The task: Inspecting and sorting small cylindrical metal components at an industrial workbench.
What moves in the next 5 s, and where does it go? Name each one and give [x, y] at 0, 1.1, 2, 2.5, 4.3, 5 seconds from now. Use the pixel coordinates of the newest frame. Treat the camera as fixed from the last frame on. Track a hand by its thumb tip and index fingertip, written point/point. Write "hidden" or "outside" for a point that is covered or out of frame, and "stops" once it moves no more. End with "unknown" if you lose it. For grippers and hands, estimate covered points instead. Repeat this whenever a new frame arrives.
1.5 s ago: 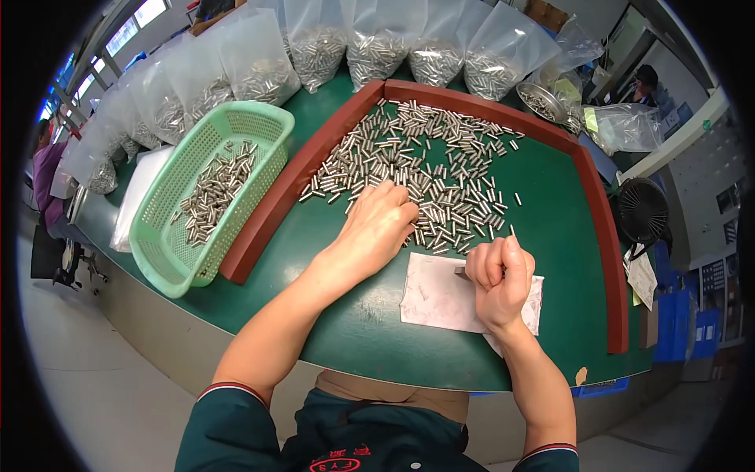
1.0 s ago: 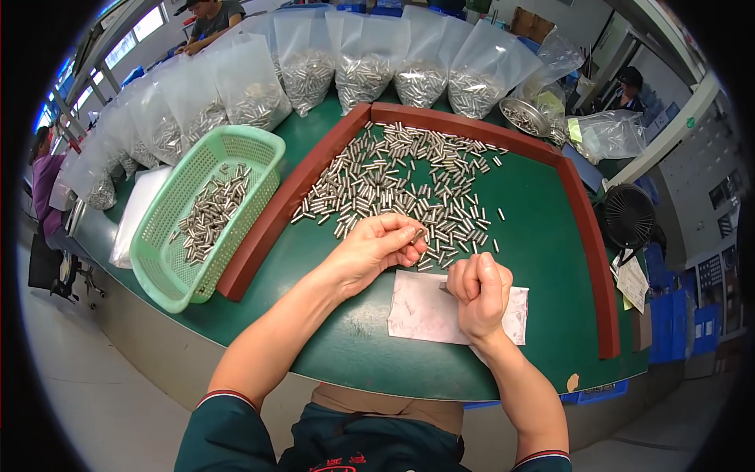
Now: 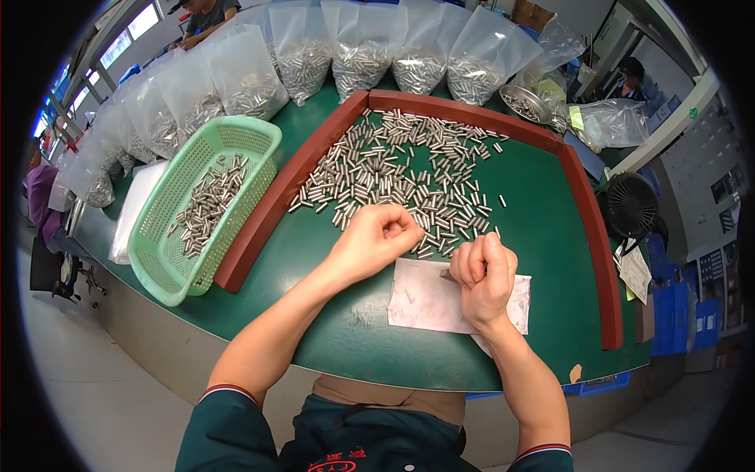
small metal cylinder: hidden [428, 226] [430, 230] [427, 231] [427, 283] [429, 281]
left hand: [415, 234]/[406, 237] [420, 228]/[428, 227] [428, 235]/[430, 234] [425, 229]/[431, 235] [419, 283]/[411, 279] [418, 284]/[411, 279]

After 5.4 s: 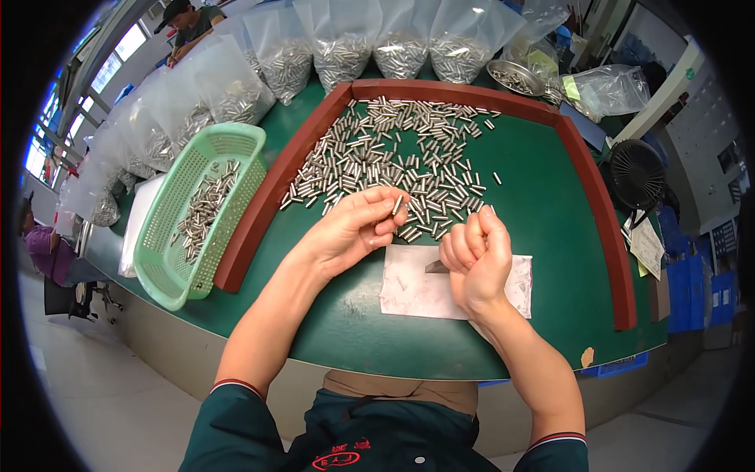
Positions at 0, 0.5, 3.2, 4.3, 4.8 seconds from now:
left hand: [392, 202]/[400, 204] [375, 236]/[372, 230] [411, 216]/[418, 212] [419, 223]/[417, 224] [408, 210]/[409, 215]

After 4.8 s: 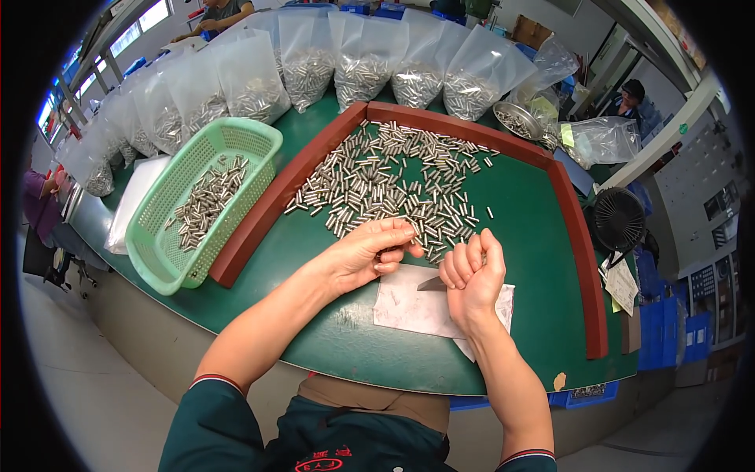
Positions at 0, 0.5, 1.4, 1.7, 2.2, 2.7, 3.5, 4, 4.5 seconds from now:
small metal cylinder: [414, 241] [416, 243] [407, 277] [408, 277] [410, 277] [410, 237] hidden hidden hidden
left hand: [410, 232]/[409, 236] [411, 238]/[412, 243] [403, 279]/[397, 272] [402, 279]/[397, 272] [405, 279]/[396, 273] [404, 234]/[405, 239] [404, 253]/[397, 246] [403, 228]/[403, 233] [398, 221]/[407, 233]

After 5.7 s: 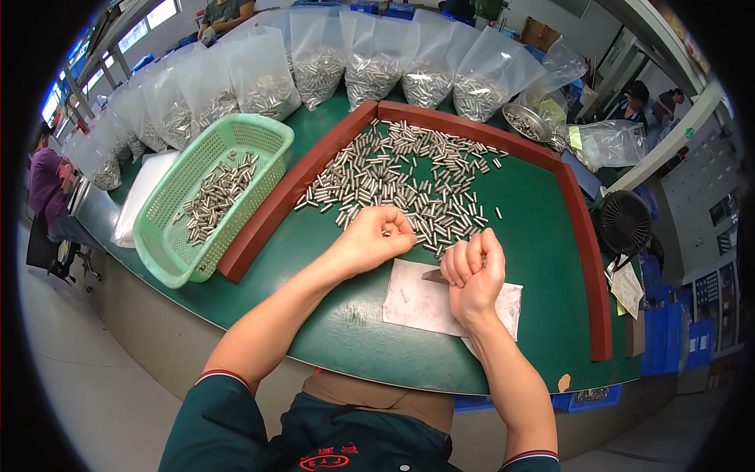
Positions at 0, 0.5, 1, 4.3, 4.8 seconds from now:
left hand: [404, 235]/[398, 237] [414, 232]/[421, 231] [416, 229]/[424, 243] [419, 237]/[429, 235] [412, 214]/[417, 239]

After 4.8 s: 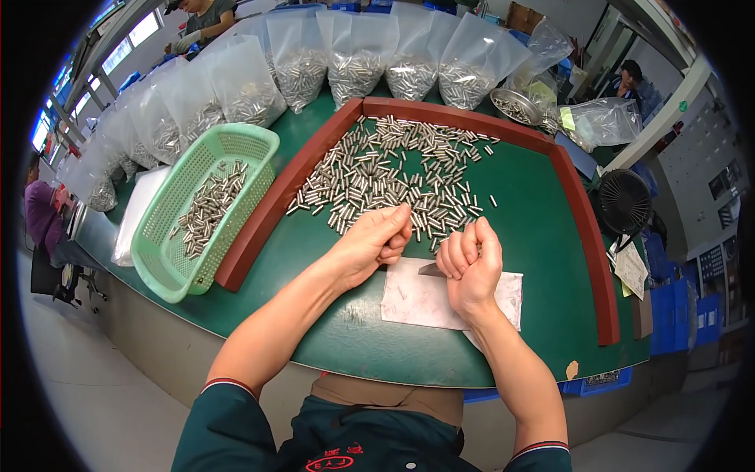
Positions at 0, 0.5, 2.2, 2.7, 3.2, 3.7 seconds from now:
left hand: [403, 209]/[410, 234] [414, 236]/[412, 232] [410, 275]/[403, 265] [409, 275]/[401, 268] [407, 277]/[399, 271] unknown

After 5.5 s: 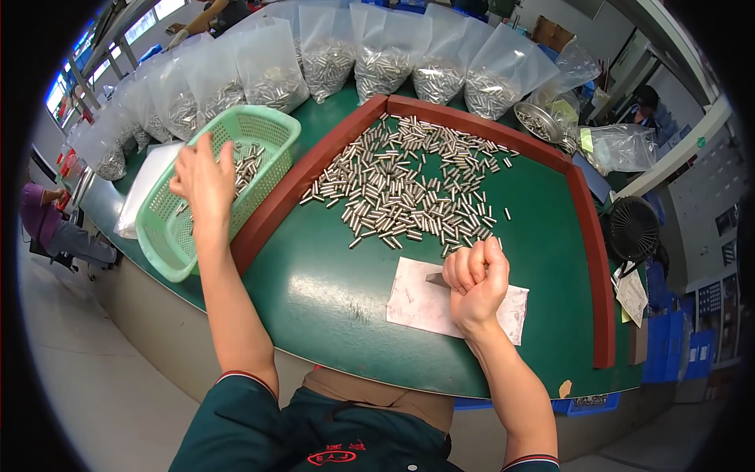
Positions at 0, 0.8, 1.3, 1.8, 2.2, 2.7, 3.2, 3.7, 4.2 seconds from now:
small metal cylinder: hidden hidden hidden [440, 232] [417, 277] stops
left hand: [225, 141]/[210, 133] [414, 241]/[412, 236] [416, 237]/[414, 235] [434, 241]/[437, 231] [412, 282]/[412, 274] stops

